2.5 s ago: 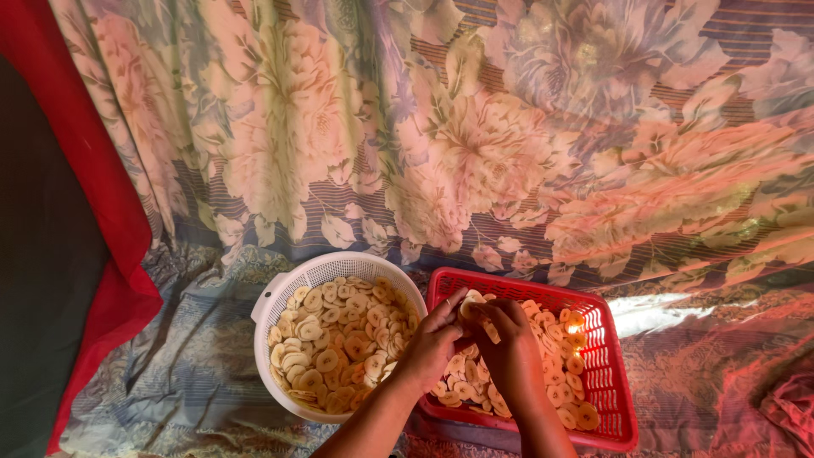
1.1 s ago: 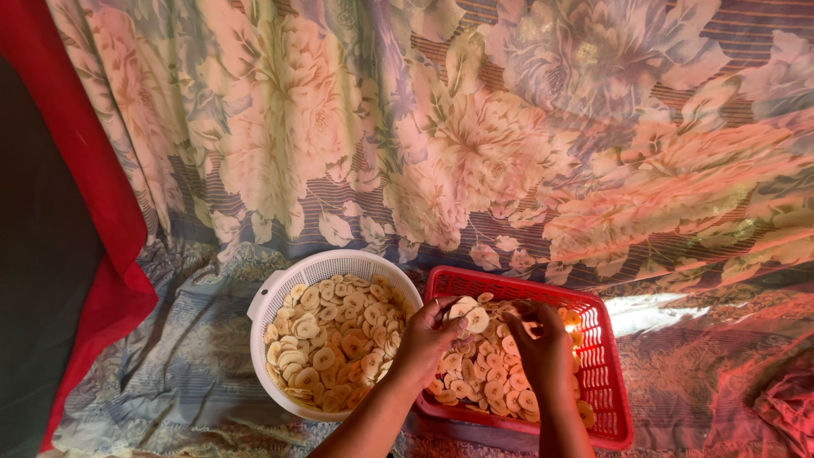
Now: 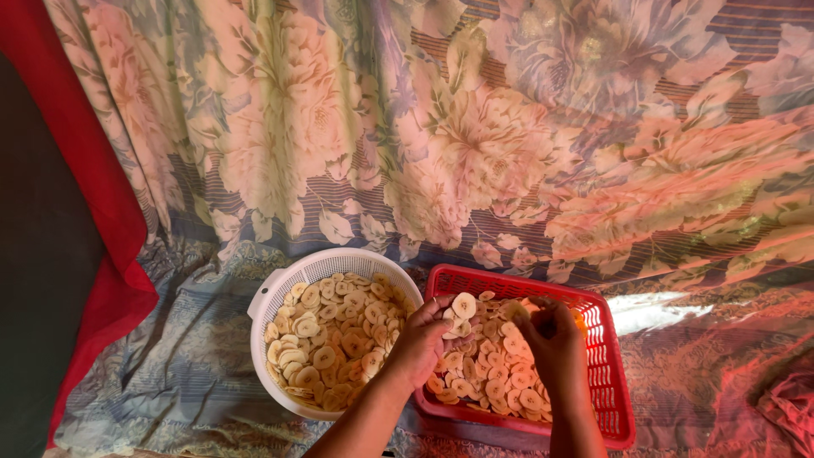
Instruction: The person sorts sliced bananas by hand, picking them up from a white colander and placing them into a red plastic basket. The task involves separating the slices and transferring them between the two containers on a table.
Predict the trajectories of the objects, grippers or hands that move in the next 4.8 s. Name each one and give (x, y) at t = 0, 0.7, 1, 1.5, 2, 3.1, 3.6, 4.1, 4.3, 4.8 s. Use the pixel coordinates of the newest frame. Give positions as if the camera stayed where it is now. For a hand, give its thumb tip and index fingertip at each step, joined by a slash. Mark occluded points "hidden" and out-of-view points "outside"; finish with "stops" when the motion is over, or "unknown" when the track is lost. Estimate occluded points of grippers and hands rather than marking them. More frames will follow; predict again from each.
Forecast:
handful of banana slices: (459, 314) (459, 339) (463, 334) (461, 331) (482, 318) hidden hidden hidden hidden hidden
handful of banana slices: hidden hidden hidden hidden hidden (355, 275) (447, 315) (460, 319) (463, 323) (468, 324)
left hand: (451, 318)/(463, 300) (466, 325)/(471, 310) (467, 332)/(472, 309) (459, 313)/(469, 300) (459, 307)/(451, 276) (366, 286)/(364, 265) (442, 310)/(447, 304) (453, 309)/(461, 306) (456, 312)/(463, 308) (461, 318)/(470, 310)
right hand: (518, 315)/(529, 304) (483, 341)/(478, 316) (498, 322)/(492, 308) (512, 314)/(508, 307) (497, 314)/(490, 311) (500, 312)/(494, 308) (468, 307)/(460, 301) (481, 319)/(476, 310) (475, 328)/(472, 313) (483, 330)/(481, 317)

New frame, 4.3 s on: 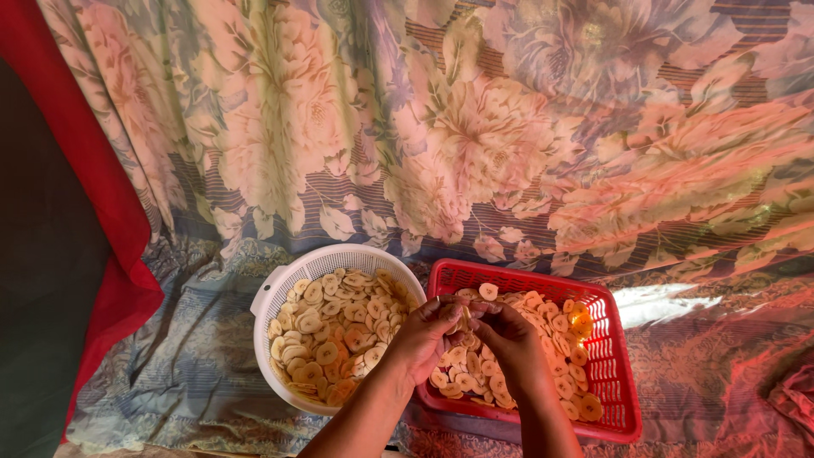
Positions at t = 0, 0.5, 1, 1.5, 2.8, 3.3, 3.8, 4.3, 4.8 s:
handful of banana slices: (463, 318) (468, 320) (474, 317) (482, 326) (467, 323) (485, 321) (468, 323) (469, 318) hidden
left hand: (456, 307)/(463, 303) (462, 313)/(470, 305) (464, 311)/(474, 307) (476, 315)/(486, 315) (465, 310)/(477, 300) (467, 328)/(480, 303) (464, 308)/(481, 310) (453, 300)/(469, 283) (352, 290)/(369, 270)
right hand: (475, 323)/(472, 308) (483, 325)/(482, 312) (531, 308)/(529, 306) (502, 325)/(503, 309) (528, 307)/(522, 297) (507, 322)/(503, 309) (506, 323)/(505, 311) (480, 320)/(479, 310) (557, 302)/(557, 293)

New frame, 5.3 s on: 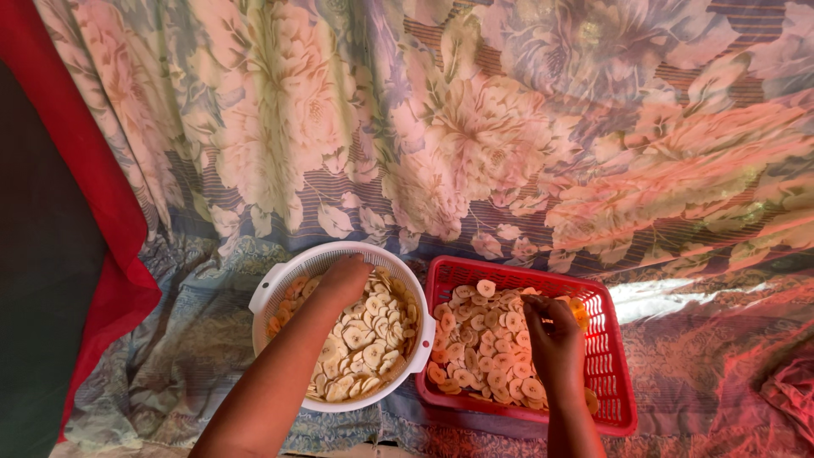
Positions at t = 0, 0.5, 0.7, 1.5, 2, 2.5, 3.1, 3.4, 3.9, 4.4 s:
handful of banana slices: hidden (389, 279) (428, 303) (463, 311) (461, 319) (468, 317) (470, 318) (469, 319) (460, 313) (450, 324)
left hand: (358, 279)/(373, 269) (378, 268)/(391, 266) (419, 295)/(432, 290) (456, 308)/(463, 298) (462, 315)/(466, 304) (476, 318)/(480, 310) (466, 312)/(478, 310) (469, 319)/(475, 310) (455, 305)/(463, 309) (458, 320)/(467, 306)
right hand: (527, 306)/(526, 298) (455, 303)/(451, 295) (435, 323)/(438, 299) (487, 312)/(488, 301) (488, 317)/(479, 318) (501, 321)/(498, 320) (550, 314)/(549, 310) (518, 321)/(520, 309) (519, 316)/(531, 315) (538, 306)/(528, 305)

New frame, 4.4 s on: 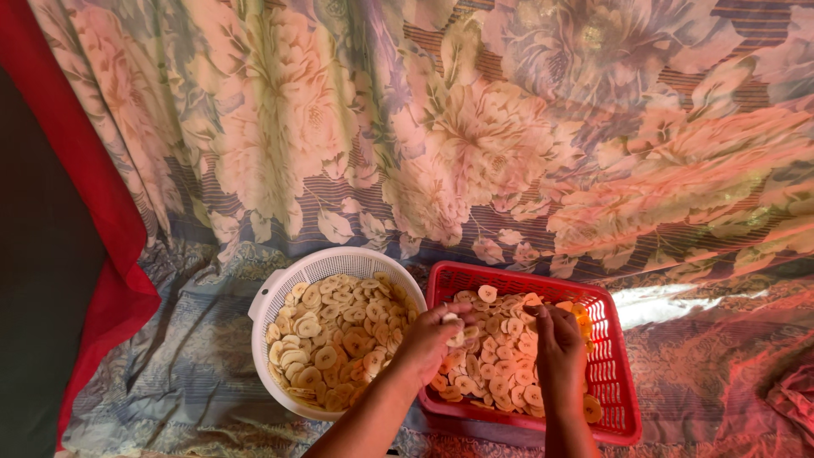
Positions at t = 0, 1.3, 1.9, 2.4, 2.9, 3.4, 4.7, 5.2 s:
handful of banana slices: (453, 328) (455, 319) (467, 322) (471, 318) (485, 327) hidden hidden hidden
left hand: (460, 324)/(469, 309) (447, 301)/(462, 293) (463, 328)/(469, 292) (470, 333)/(481, 323) (477, 339)/(478, 336) (351, 324)/(385, 301) (400, 308)/(372, 294) (412, 340)/(403, 306)
right hand: (541, 309)/(530, 307) (519, 315)/(522, 307) (519, 320)/(525, 311) (476, 340)/(477, 318) (496, 331)/(493, 314) (547, 311)/(544, 307) (529, 290)/(523, 285) (522, 301)/(516, 293)

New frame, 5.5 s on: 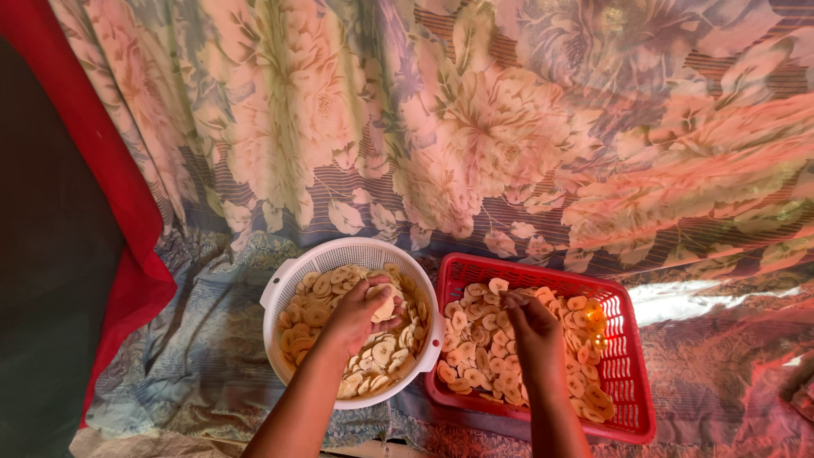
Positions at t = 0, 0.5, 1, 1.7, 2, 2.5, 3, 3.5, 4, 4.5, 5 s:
handful of banana slices: (383, 305) (438, 320) (447, 316) (449, 326) (452, 326) (451, 320) (446, 304) (451, 327) (460, 322) (449, 316) (452, 309)
left hand: (389, 292)/(393, 282) (433, 306)/(440, 304) (441, 328)/(457, 294) (446, 339)/(462, 314) (445, 334)/(460, 317) (445, 311)/(459, 311) (444, 305)/(451, 303) (446, 298)/(466, 300) (454, 327)/(465, 290) (438, 303)/(449, 283) (444, 307)/(448, 278)
right hand: (508, 303)/(504, 294) (470, 306)/(465, 295) (459, 326)/(464, 304) (457, 339)/(464, 324) (460, 339)/(468, 328) (500, 312)/(505, 299) (511, 311)/(514, 295) (528, 314)/(522, 306) (489, 317)/(482, 307) (457, 326)/(465, 307) (489, 321)/(491, 317)

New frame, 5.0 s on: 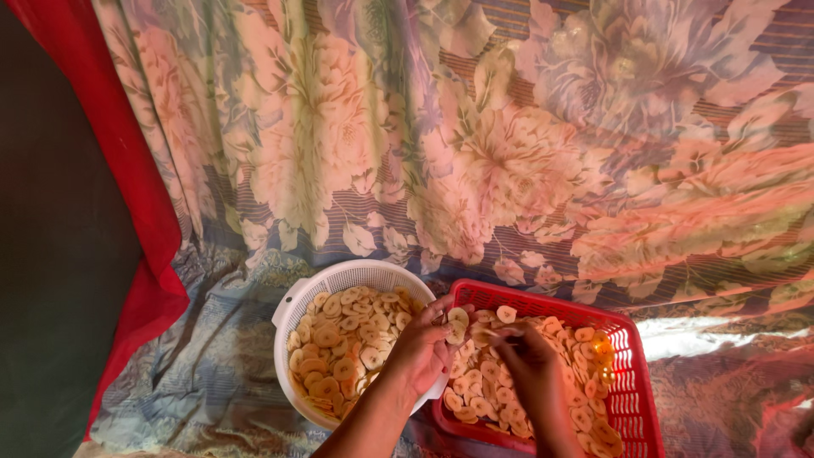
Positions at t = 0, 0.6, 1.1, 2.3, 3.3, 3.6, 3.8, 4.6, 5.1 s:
handful of banana slices: (457, 326) (463, 328) (491, 331) hidden hidden hidden hidden hidden hidden
handful of banana slices: hidden hidden hidden (414, 314) (471, 344) (465, 351) (482, 346) (476, 349) (468, 346)
left hand: (449, 324)/(454, 295) (453, 323)/(459, 296) (482, 338)/(480, 317) (410, 316)/(415, 313) (465, 349)/(470, 347) (467, 344)/(469, 348) (485, 349)/(488, 352) (478, 348)/(484, 341) (465, 346)/(475, 341)
right hand: (494, 338)/(496, 335) (470, 346)/(479, 346) (499, 338)/(499, 326) (446, 345)/(446, 319) (481, 347)/(480, 336) (519, 338)/(521, 335) (494, 345)/(493, 339) (504, 348)/(502, 336) (510, 341)/(505, 330)

